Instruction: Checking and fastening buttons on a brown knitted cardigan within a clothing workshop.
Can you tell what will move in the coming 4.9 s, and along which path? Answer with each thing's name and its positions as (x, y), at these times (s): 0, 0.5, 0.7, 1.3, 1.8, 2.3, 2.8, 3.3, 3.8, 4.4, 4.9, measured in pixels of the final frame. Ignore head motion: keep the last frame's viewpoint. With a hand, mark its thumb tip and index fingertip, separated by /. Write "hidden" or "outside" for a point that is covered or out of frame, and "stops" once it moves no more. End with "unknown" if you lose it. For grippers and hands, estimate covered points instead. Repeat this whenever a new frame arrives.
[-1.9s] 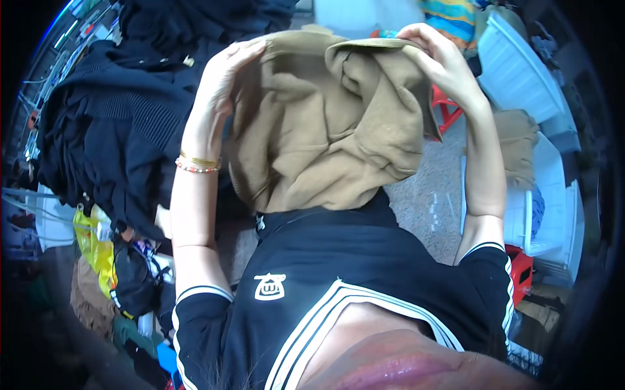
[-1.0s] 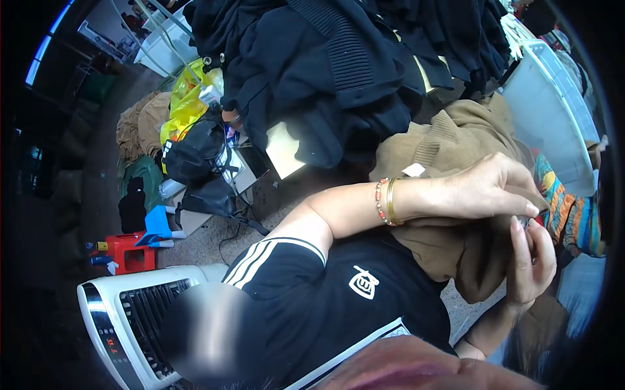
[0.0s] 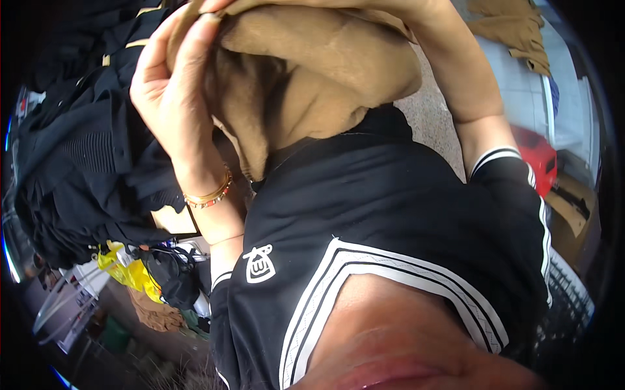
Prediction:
brown knitted cardigan: (303, 78) (310, 68) (302, 66) (294, 72) (291, 79) (289, 78) (288, 43) (295, 48) (316, 61) (262, 68) (245, 69)
left hand: (191, 27)/(188, 6) (224, 23)/(202, 4) (230, 20)/(205, 3) (247, 31)/(224, 15) (269, 51)/(247, 43) (259, 46)/(251, 36) (216, 27)/(207, 17) (210, 119)/(216, 111) (186, 111)/(183, 103) (265, 108)/(262, 105) (254, 113)/(231, 93)
right hand: (240, 2)/outside outside outside (266, 12)/outside (299, 28)/(274, 10) (301, 18)/outside (332, 7)/outside (385, 13)/outside (432, 5)/outside (309, 134)/(282, 128) (273, 93)/(233, 96)

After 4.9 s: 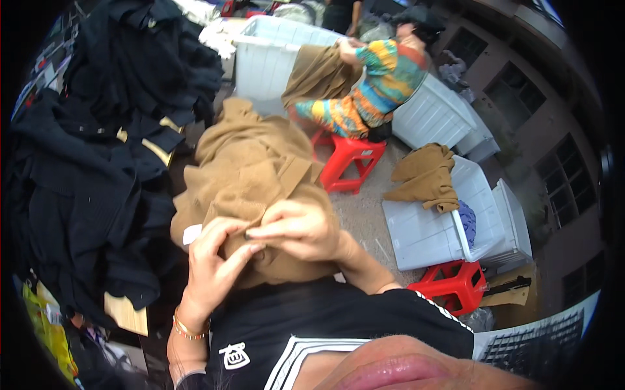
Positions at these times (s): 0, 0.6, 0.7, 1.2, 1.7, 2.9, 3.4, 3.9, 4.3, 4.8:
brown knitted cardigan: (259, 219) (257, 252) (258, 251) (259, 254) (264, 257) (256, 256) (242, 255) (242, 254) (240, 266) (240, 253)
left hand: (255, 246)/(245, 230) (246, 238)/(239, 220) (246, 239)/(238, 222) (247, 241)/(234, 224) (249, 250)/(245, 239) (240, 239)/(248, 227) (246, 244)/(242, 240) (224, 244)/(230, 240) (62, 326)/(64, 320) (111, 333)/(108, 327)
right hand: (268, 238)/(252, 231) (261, 226)/(240, 206) (264, 227)/(245, 213) (266, 226)/(250, 213) (281, 236)/(263, 221) (270, 244)/(262, 242) (269, 254)/(255, 245) (268, 255)/(251, 248) (267, 251)/(255, 248) (306, 243)/(289, 190)

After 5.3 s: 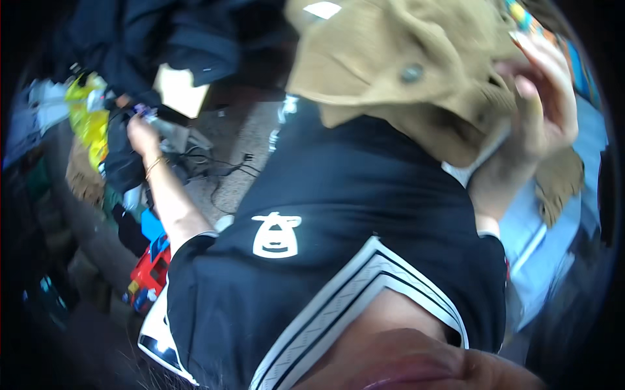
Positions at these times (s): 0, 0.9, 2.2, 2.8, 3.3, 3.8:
brown knitted cardigan: (405, 73) (405, 92) (416, 96) (403, 89) (392, 87) (361, 83)
small metal thread snips: hidden hidden (455, 59) (430, 71) (419, 72) (328, 6)
left hand: (144, 115)/(141, 114) (112, 18)/outside (399, 67)/(402, 61) (381, 49)/(385, 49) (386, 42)/(390, 37) outside
right hand: (517, 81)/(529, 43) (442, 35)/outside (462, 78)/(452, 32) (445, 88)/(431, 47) (434, 82)/(420, 49) (372, 35)/outside

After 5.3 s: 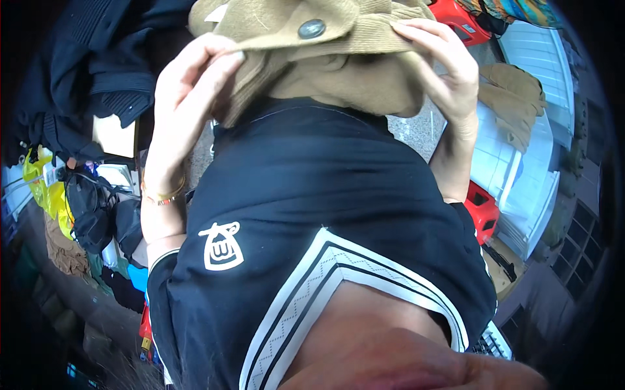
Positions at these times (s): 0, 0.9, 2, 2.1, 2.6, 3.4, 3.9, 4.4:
brown knitted cardigan: (322, 58) (328, 71) (302, 97) (292, 97) (242, 92) outside (427, 17) outside
left hand: (237, 54)/(245, 51) (221, 101)/(224, 94) (290, 73)/(283, 18) (289, 72)/(282, 19) (268, 81)/(259, 44) (252, 65)/(262, 46) (222, 158)/(178, 172) outside
right hand: (409, 50)/(399, 25) (478, 68)/(486, 52) (326, 75)/(295, 50) (332, 52)/(303, 26) (332, 52)/(296, 12) (325, 58)/(305, 46) outside unknown

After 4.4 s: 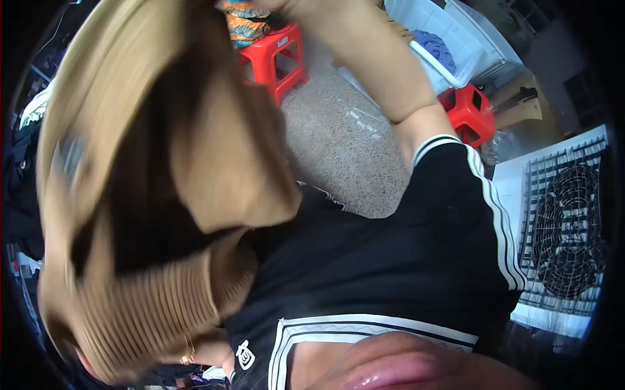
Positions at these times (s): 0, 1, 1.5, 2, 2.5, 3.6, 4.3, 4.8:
brown knitted cardigan: (161, 185) (461, 127) (399, 100) (402, 6) (320, 42) stops
brown knitted cardigan: hidden (189, 179) (189, 179) (189, 179) (191, 187) (209, 208) (227, 206) (224, 209)
left hand: (190, 172)/(179, 161) (147, 168)/(142, 147) (142, 179)/(148, 166) (132, 182)/(137, 173) (143, 160)/(145, 155) (198, 290)/(202, 279) (255, 233)/(273, 225) (141, 237)/(142, 231)
right hand: outside (462, 15)/(455, 5) outside (449, 6)/(468, 12) (208, 137)/(192, 116) (262, 94)/(275, 99) (242, 133)/(237, 123) unknown

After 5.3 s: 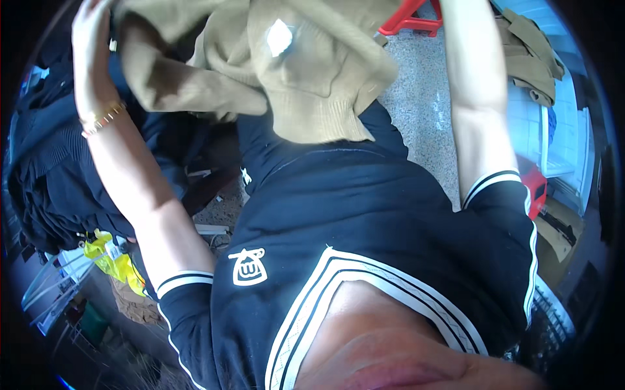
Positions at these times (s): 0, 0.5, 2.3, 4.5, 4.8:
brown knitted cardigan: (283, 58) (276, 56) (301, 71) (251, 45) (188, 36)
left hand: outside (354, 38)/(353, 31) (56, 111)/(57, 102) outside outside/(145, 0)

